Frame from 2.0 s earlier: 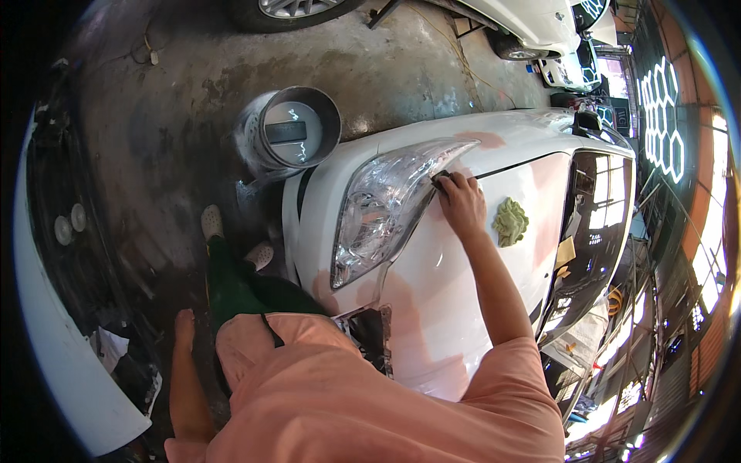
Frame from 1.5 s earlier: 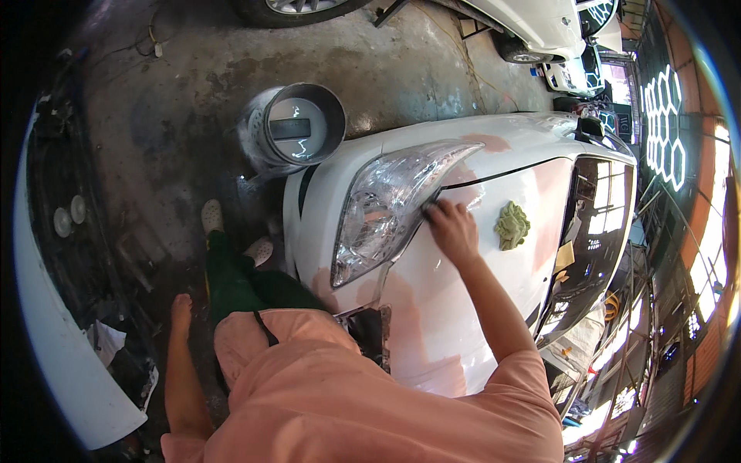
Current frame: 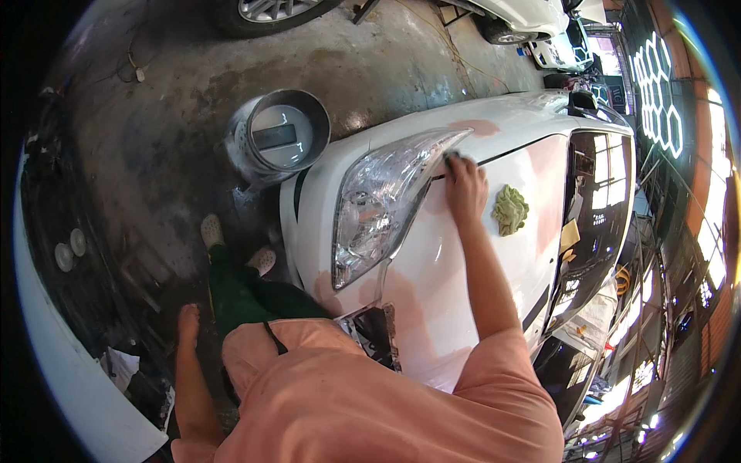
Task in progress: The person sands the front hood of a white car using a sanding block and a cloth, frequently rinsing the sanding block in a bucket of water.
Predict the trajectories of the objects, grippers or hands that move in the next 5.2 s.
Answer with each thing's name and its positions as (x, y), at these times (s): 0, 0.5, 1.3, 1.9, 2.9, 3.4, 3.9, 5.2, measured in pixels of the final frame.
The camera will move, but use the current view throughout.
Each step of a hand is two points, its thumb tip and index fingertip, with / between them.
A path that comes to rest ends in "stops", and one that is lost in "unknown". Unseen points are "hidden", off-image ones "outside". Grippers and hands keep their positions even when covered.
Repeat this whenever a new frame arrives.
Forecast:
black sanding block: (453, 159) (428, 204) (354, 208) (305, 178) (187, 130) (189, 223) (189, 281) (194, 274)
green cloth: (509, 210) (509, 210) (509, 210) (509, 210) (511, 205) (297, 137) hidden (468, 173)
left hand: (193, 303)/(198, 307) (190, 303)/(194, 304) (292, 223)/(297, 212) (306, 173)/(310, 160) (185, 95)/(176, 77) (167, 186)/(199, 196) (167, 255)/(188, 244) (192, 247)/(195, 234)
right hand: (447, 177)/(448, 162) (433, 208)/(432, 194) (352, 224)/(375, 212) (289, 221)/(350, 169) (483, 197)/(513, 199) (294, 147)/(300, 138) (261, 163)/(266, 158) (456, 181)/(465, 165)

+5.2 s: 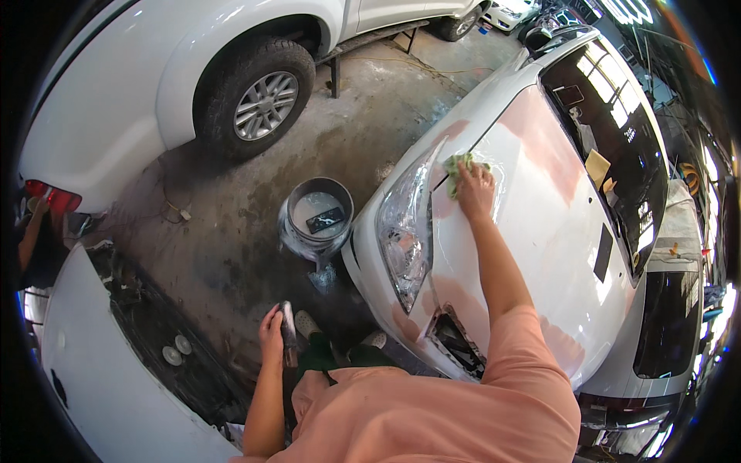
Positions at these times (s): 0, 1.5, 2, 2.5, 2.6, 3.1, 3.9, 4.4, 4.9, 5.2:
black sanding block: (287, 332) (442, 211) (433, 183) (427, 197) (431, 219) (422, 188) (434, 213) (436, 222) (425, 199) (426, 194)
green cloth: (462, 170) (525, 183) (521, 181) (517, 180) (519, 180) (517, 180) stops
left hand: (279, 313)/(280, 305) (448, 210)/(440, 199) (443, 195)/(435, 183) (439, 204)/(428, 195) (441, 215)/(431, 207) (433, 199)/(422, 191) (442, 218)/(432, 209) (443, 222)/(433, 213) (434, 208)/(425, 200) (435, 202)/(425, 194)
right hand: (460, 182)/(460, 166) (488, 189)/(492, 173) stops

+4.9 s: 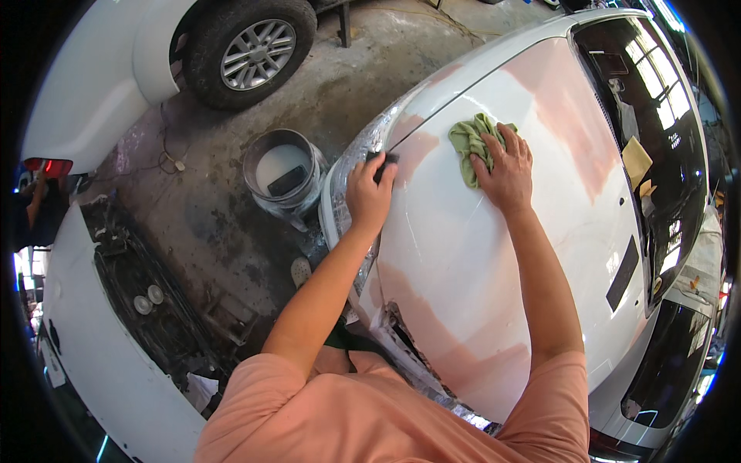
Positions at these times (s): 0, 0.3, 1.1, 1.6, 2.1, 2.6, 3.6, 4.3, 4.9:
black sanding block: (383, 162) (386, 155) (392, 152) (398, 201) (389, 148) (394, 158) (379, 156) (386, 154) (398, 189)
left hand: (394, 176)/(384, 164) (397, 168)/(386, 156) (407, 173)/(396, 160) (407, 201)/(397, 186) (405, 167)/(393, 151) (406, 172)/(394, 159) (392, 172)/(381, 162) (397, 163)/(387, 151) (407, 191)/(399, 175)

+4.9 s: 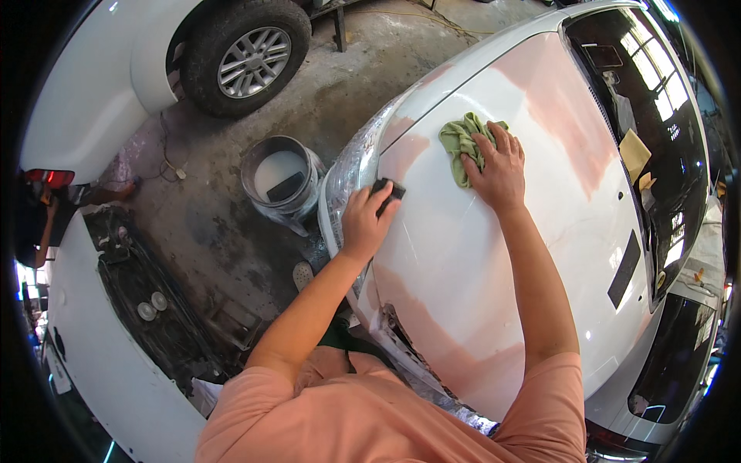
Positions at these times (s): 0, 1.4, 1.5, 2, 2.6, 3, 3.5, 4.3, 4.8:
black sanding block: (389, 192) (421, 135) (416, 143) (403, 149) (408, 156) (409, 158) (413, 151) (396, 190) (397, 155)
left hand: (397, 194)/(389, 178) (420, 152)/(423, 136) (413, 160)/(417, 144) (404, 159)/(409, 144) (408, 166)/(415, 149) (415, 162)/(421, 146) (414, 161)/(422, 144) (401, 190)/(403, 172) (403, 176)/(399, 159)

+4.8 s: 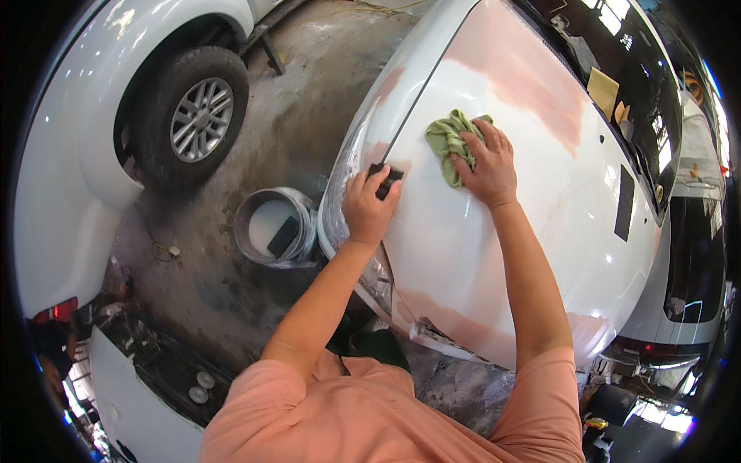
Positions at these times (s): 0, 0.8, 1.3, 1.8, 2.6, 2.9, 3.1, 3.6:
black sanding block: (386, 177) (375, 197) (355, 184) (296, 368) (317, 385) stops
green cloth: (454, 142) (457, 140) (455, 139) (470, 144) stops
left hand: (398, 196)/(389, 181) (391, 209)/(377, 200) (364, 187)/(353, 178) (295, 361)/(292, 360) (313, 378)/(312, 379) stops
right hand: (457, 155)/(464, 134) (458, 152)/(464, 130) (457, 148)/(464, 121) (399, 258)/(393, 218) unknown

